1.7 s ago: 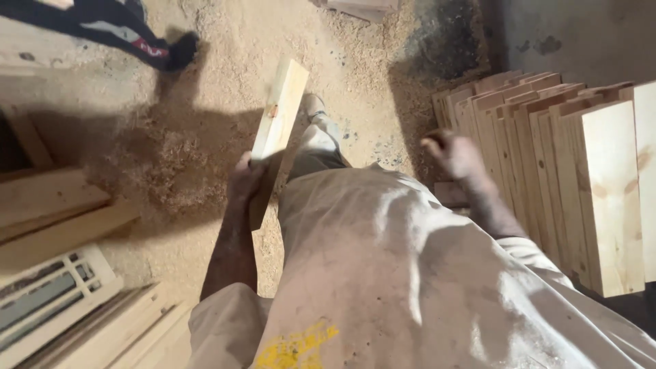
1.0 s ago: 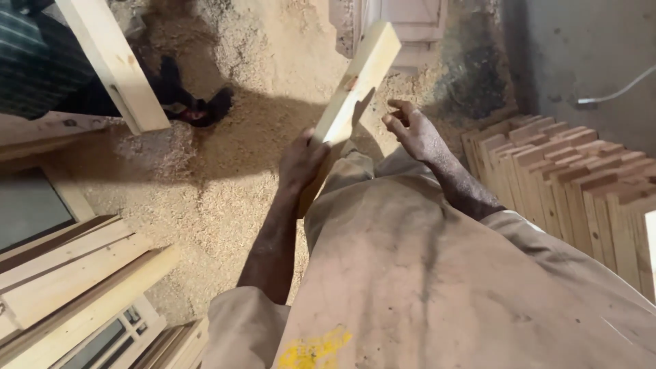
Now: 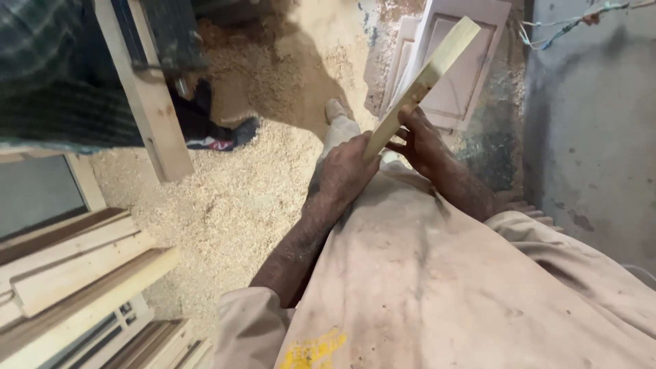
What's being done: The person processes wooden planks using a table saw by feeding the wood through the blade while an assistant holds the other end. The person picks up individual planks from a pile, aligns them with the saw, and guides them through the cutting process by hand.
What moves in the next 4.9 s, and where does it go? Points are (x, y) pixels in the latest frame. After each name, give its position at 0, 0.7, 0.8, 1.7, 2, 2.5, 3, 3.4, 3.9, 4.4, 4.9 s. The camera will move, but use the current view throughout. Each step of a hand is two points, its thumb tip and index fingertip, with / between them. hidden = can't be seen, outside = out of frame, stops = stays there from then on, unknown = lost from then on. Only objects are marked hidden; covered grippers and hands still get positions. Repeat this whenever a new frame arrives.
short pale wooden plank with a knot: (412, 94) (444, 12) outside outside outside outside outside outside outside outside outside
left hand: (378, 158)/(370, 132) (362, 126)/(347, 79) (367, 118)/(351, 70) (450, 42)/(395, 4) (454, 26)/outside (444, 42)/(395, 4) (437, 86)/(391, 41) (441, 83)/(395, 39) (444, 79)/(397, 38) (445, 78)/(398, 34) (444, 70)/(395, 30)
right hand: (406, 110)/(400, 100) (458, 19)/(422, 9) outside outside outside outside outside outside outside outside outside

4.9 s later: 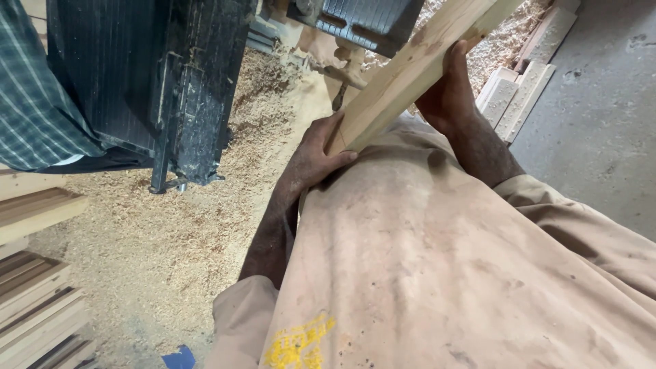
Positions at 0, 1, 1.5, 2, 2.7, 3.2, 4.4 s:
short pale wooden plank with a knot: (428, 53) (392, 30) (348, 25) (364, 1) outside outside outside
left hand: (357, 159)/(338, 110) (349, 147)/(329, 98) (324, 112)/(312, 88) (339, 125)/(319, 90) (319, 97)/(305, 61) (312, 78)/(300, 39) outside
right hand: (467, 46)/(414, 40) (410, 33)/(394, 41) (350, 17)/outside (367, 1)/outside outside outside outside

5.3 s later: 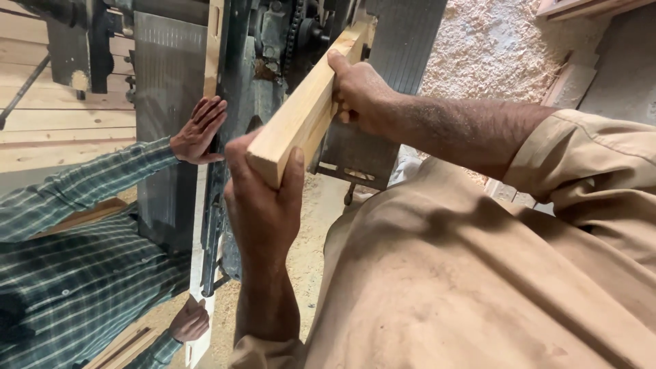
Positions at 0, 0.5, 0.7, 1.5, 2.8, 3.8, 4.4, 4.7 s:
short pale wooden plank with a knot: (320, 92) (316, 97) (335, 114) (365, 185) (355, 178) (357, 153) (363, 89) (361, 70)
left hand: (293, 149)/(263, 135) (290, 173)/(260, 163) (315, 211)/(294, 197) (325, 290)/(309, 268) (344, 273)/(326, 254) (337, 246)/(319, 225) (344, 183)/(316, 169) (344, 149)/(316, 135)
right hand: (333, 50)/(330, 92) (325, 58)/(322, 99) (339, 92)/(337, 102) (370, 206)/(375, 202) (350, 190)/(377, 152) (354, 155)/(385, 118) (365, 73)/(361, 78) (361, 48)/(355, 78)

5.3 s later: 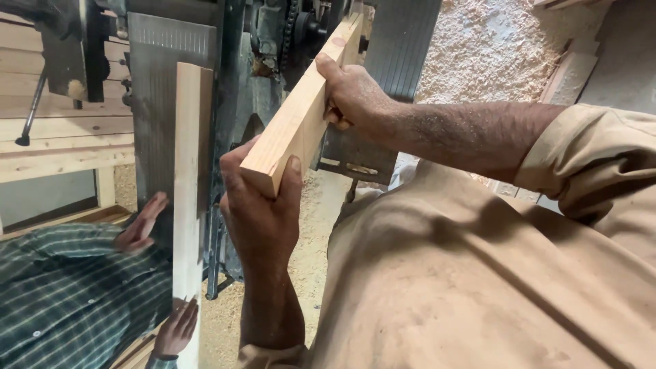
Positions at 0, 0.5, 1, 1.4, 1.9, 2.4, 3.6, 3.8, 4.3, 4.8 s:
short pale wooden plank with a knot: (312, 94) (299, 97) (324, 144) (339, 194) (352, 219) (342, 268) (357, 238) (361, 230) (356, 214) (351, 205)
left hand: (290, 160)/(257, 145) (278, 156)/(244, 144) (300, 234)/(277, 214) (314, 290)/(301, 269) (329, 318)/(320, 286) (267, 323)/(233, 296) (331, 322)/(318, 301) (336, 321)/(320, 301) (333, 308)/(317, 286) (326, 301)/(313, 278)
right hand: (324, 56)/(318, 99) (315, 50)/(311, 94) (329, 119)/(333, 114) (334, 213)/(360, 176) (367, 225)/(369, 208) (340, 294)/(350, 249) (358, 247)/(375, 206) (362, 242)/(378, 204) (350, 234)/(375, 199) (346, 228)/(373, 195)

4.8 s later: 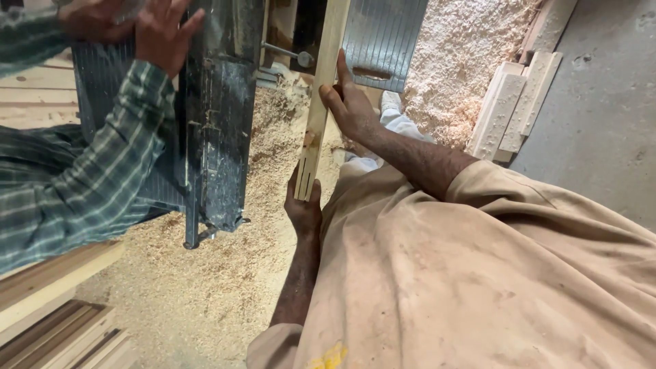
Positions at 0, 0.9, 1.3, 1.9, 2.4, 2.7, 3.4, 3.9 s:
short pale wooden plank with a knot: (327, 67) (313, 37) (313, 12) outside outside outside outside (334, 21)
left hand: (316, 182)/(300, 167) (308, 149)/(292, 136) (298, 126)/(273, 111) (297, 100)/(268, 95) (295, 36)/(260, 29) outside outside (324, 136)/(304, 121)
right hand: (325, 89)/(348, 51) (312, 43)/(334, 11) (312, 10)/outside outside outside outside outside (331, 27)/outside

